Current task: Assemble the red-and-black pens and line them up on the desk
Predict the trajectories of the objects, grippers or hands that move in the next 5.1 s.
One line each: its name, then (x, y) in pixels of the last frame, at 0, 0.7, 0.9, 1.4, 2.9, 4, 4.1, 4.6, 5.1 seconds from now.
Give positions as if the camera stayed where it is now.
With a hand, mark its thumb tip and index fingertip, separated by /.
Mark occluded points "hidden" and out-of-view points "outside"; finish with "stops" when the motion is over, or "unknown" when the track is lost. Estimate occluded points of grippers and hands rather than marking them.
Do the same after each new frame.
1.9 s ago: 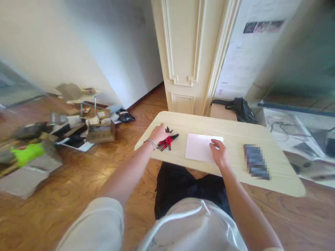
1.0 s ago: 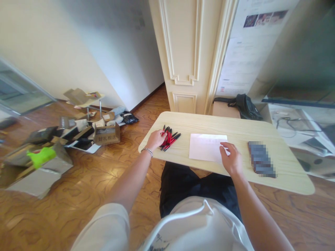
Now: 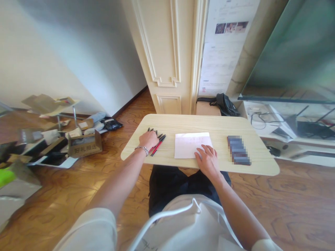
red pen barrel: hidden (188, 147) (188, 147) (188, 152) (195, 154) (193, 157) stops
black pen grip tip: hidden (188, 140) (189, 140) (188, 140) (195, 142) stops
left hand: (161, 139)/(156, 139) (189, 149)/(187, 152) (191, 148)/(186, 153) (183, 148)/(183, 152) (197, 149)/(197, 153) (196, 150)/(196, 149) stops
right hand: (198, 154)/(197, 149) (204, 152)/(202, 148) (204, 150)/(202, 147) (187, 140)/(192, 141) (196, 135)/(193, 140) (195, 138)/(193, 140) (194, 139)/(194, 140) (193, 140)/(192, 141) (194, 141)/(194, 141)

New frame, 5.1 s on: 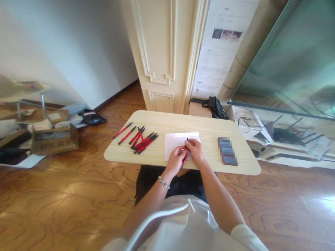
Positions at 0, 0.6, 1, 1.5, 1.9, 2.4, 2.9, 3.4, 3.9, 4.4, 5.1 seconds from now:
red pen barrel: (184, 156) (185, 155) (183, 155) (183, 154) (178, 156) (174, 157) (180, 160) (176, 159) (180, 159) (181, 162) (185, 158)
black pen grip tip: (187, 142) (189, 142) (186, 141) (187, 140) (184, 141) (177, 147) stops
thin pen ink refill: hidden hidden hidden hidden (179, 140) (172, 140) (181, 144) (176, 142) (186, 141) (186, 149) (185, 147)
left hand: (188, 151)/(188, 148) (188, 151)/(189, 147) (187, 151)/(188, 147) (187, 151)/(188, 147) (181, 149)/(182, 146) (177, 150)/(177, 147) (183, 153)/(183, 150) (179, 150)/(179, 148) (184, 154)/(184, 151) (182, 152)/(182, 150) (187, 149)/(185, 145)
right hand: (187, 142)/(187, 142) (189, 140)/(189, 140) (186, 140)/(186, 139) (189, 135)/(188, 133) (183, 138)/(185, 138) (179, 141)/(179, 144) unknown

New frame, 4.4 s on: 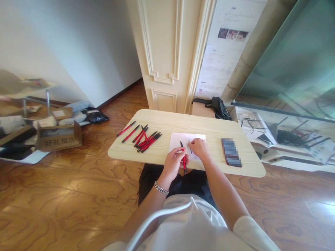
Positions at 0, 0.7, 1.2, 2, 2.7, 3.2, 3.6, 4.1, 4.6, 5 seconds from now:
red pen barrel: (184, 162) (189, 158) (186, 160) (190, 153) (199, 148) (199, 148) (199, 145) (190, 141) (186, 144) (186, 145)
left hand: (186, 152)/(186, 149) (191, 149)/(188, 144) (189, 149)/(189, 147) (193, 149)/(190, 144) (178, 144)/(177, 143) (177, 145)/(177, 145) (176, 144)/(177, 143) (193, 145)/(192, 140) (189, 147)/(189, 144) (189, 148)/(190, 145)
right hand: (190, 143)/(191, 147) (190, 147)/(188, 153) (193, 143)/(194, 145) (192, 154)/(192, 154) (203, 145)/(203, 148) (207, 143)/(205, 146) (198, 142)/(200, 147) (193, 140)/(191, 140) (194, 147)/(194, 147) (194, 140)/(193, 138)

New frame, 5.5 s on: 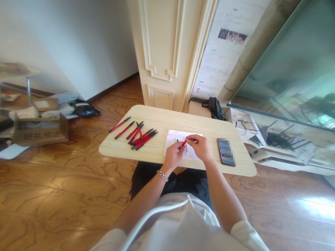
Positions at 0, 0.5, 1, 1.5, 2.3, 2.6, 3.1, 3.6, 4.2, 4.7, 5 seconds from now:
red pen barrel: (183, 144) (181, 143) (181, 142) (181, 143) (180, 144) (180, 144) (177, 142) (179, 142) (179, 142) (179, 142) (176, 141)
thin pen ink refill: (186, 149) (186, 149) (191, 139) (195, 129) (185, 135) (186, 135) (179, 133) (182, 133) (185, 134) (182, 135) (175, 132)
left hand: (185, 146)/(187, 144) (184, 146)/(185, 142) (184, 145)/(185, 141) (184, 145)/(184, 141) (184, 145)/(184, 141) (184, 145)/(184, 142) (181, 144)/(181, 140) (182, 144)/(182, 140) (182, 145)/(183, 141) (182, 144)/(182, 140) (180, 143)/(179, 139)
right hand: (187, 141)/(186, 139) (189, 142)/(187, 140) (186, 143)/(188, 146) (196, 128)/(195, 126) (185, 137)/(185, 137) (184, 138)/(185, 139) (183, 142)/(184, 144) (188, 135)/(186, 135) (188, 126)/(188, 124) (184, 135)/(183, 133) (181, 141)/(181, 142)

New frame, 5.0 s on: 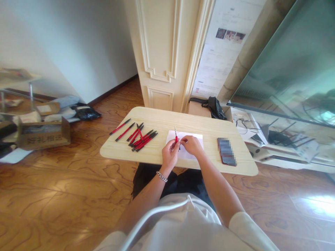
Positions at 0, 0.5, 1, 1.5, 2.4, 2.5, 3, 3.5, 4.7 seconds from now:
black pen grip tip: (180, 147) (180, 147) (183, 141) (190, 125) (189, 127) (189, 129) (186, 134) stops
thin pen ink refill: (175, 132) (175, 131) (175, 132) (184, 133) (185, 135) (185, 136) hidden hidden hidden
left hand: (180, 143)/(179, 139) (179, 142)/(178, 139) (178, 142)/(178, 138) (183, 145)/(183, 140) (183, 145)/(184, 141) (183, 145)/(185, 140) (183, 145)/(184, 141) (183, 145)/(184, 142) (185, 145)/(185, 143)
right hand: (182, 141)/(181, 142) (178, 143)/(182, 143) (182, 139)/(183, 141) (194, 121)/(193, 119) (191, 125)/(191, 121) (190, 126)/(189, 123) (187, 133)/(185, 131) (186, 133)/(188, 134) (189, 131)/(186, 132)

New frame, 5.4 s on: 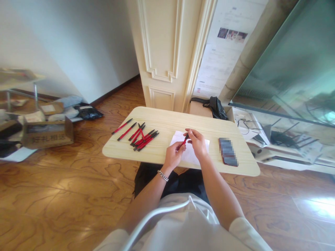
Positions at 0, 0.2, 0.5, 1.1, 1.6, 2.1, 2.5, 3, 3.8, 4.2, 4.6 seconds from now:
red pen barrel: (183, 143) (183, 143) (183, 143) (183, 143) (184, 143) (185, 144) (211, 131) (211, 138) (211, 140) (205, 140) (196, 142)
black pen grip tip: (187, 137) (187, 136) (186, 136) (187, 137) (187, 137) (187, 132) (196, 134) (197, 144) (200, 148) (193, 145) (183, 144)
left hand: (186, 145)/(187, 143) (186, 146)/(187, 143) (186, 146)/(187, 144) (186, 146)/(186, 145) (186, 147)/(186, 146) (187, 146)/(187, 144) (186, 147)/(187, 144) (189, 152)/(191, 146) (177, 148)/(178, 141) (180, 149)/(180, 144) (179, 147)/(180, 144)
right hand: (189, 131)/(186, 132) (187, 132)/(187, 135) (188, 132)/(186, 133) (187, 132)/(187, 137) (186, 132)/(189, 138) (187, 137)/(188, 132) (202, 132)/(199, 132) (206, 132)/(203, 132) (221, 133)/(211, 139) (209, 133)/(197, 140) (187, 140)/(186, 143)

